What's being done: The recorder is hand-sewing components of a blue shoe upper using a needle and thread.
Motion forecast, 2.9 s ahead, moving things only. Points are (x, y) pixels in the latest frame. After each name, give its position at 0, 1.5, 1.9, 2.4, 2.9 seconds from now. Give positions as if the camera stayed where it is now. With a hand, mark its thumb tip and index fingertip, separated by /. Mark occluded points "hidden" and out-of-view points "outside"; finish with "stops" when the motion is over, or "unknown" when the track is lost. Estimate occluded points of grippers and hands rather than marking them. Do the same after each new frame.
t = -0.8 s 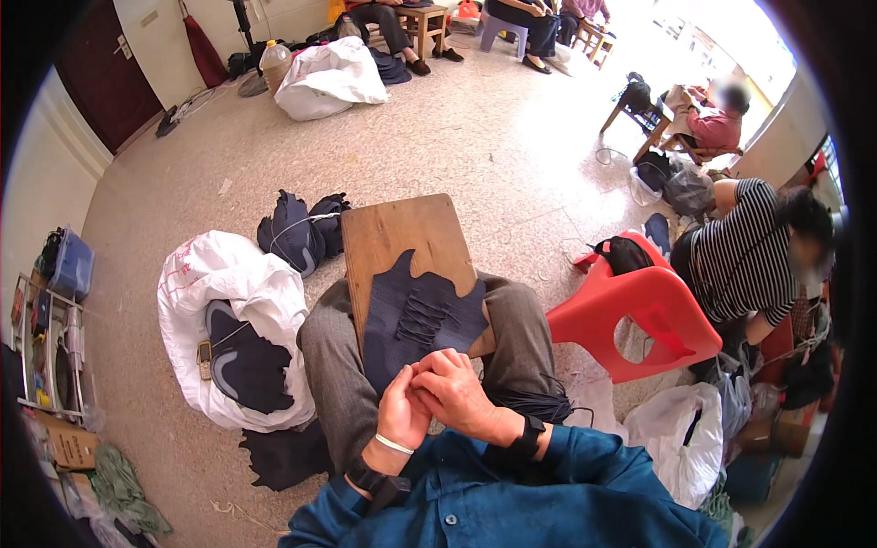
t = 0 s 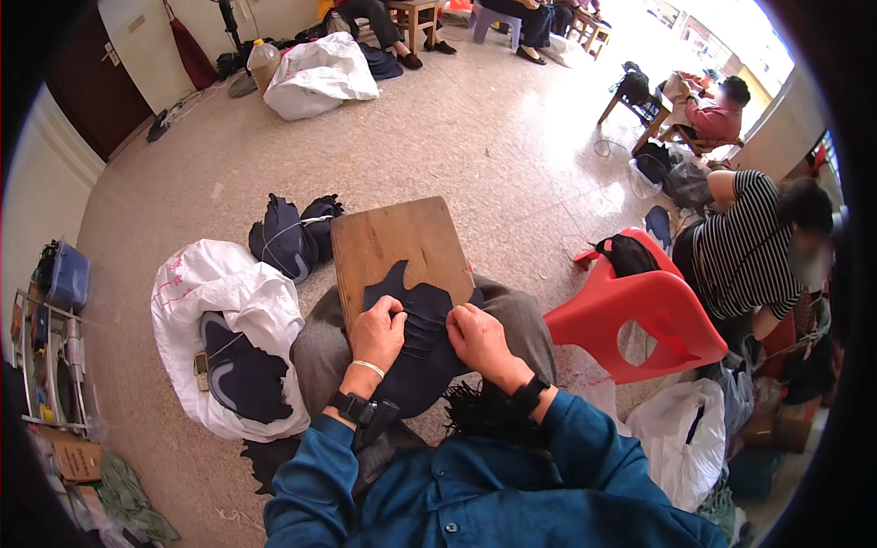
left hand: (402, 311)/(398, 311) (410, 308)/(398, 306) (417, 312)/(397, 310) (384, 342)/(365, 333) (391, 363)/(363, 355)
right hand: (450, 323)/(454, 320) (433, 308)/(436, 307) (459, 318)/(451, 312) (475, 313)/(471, 296) (448, 362)/(445, 369)

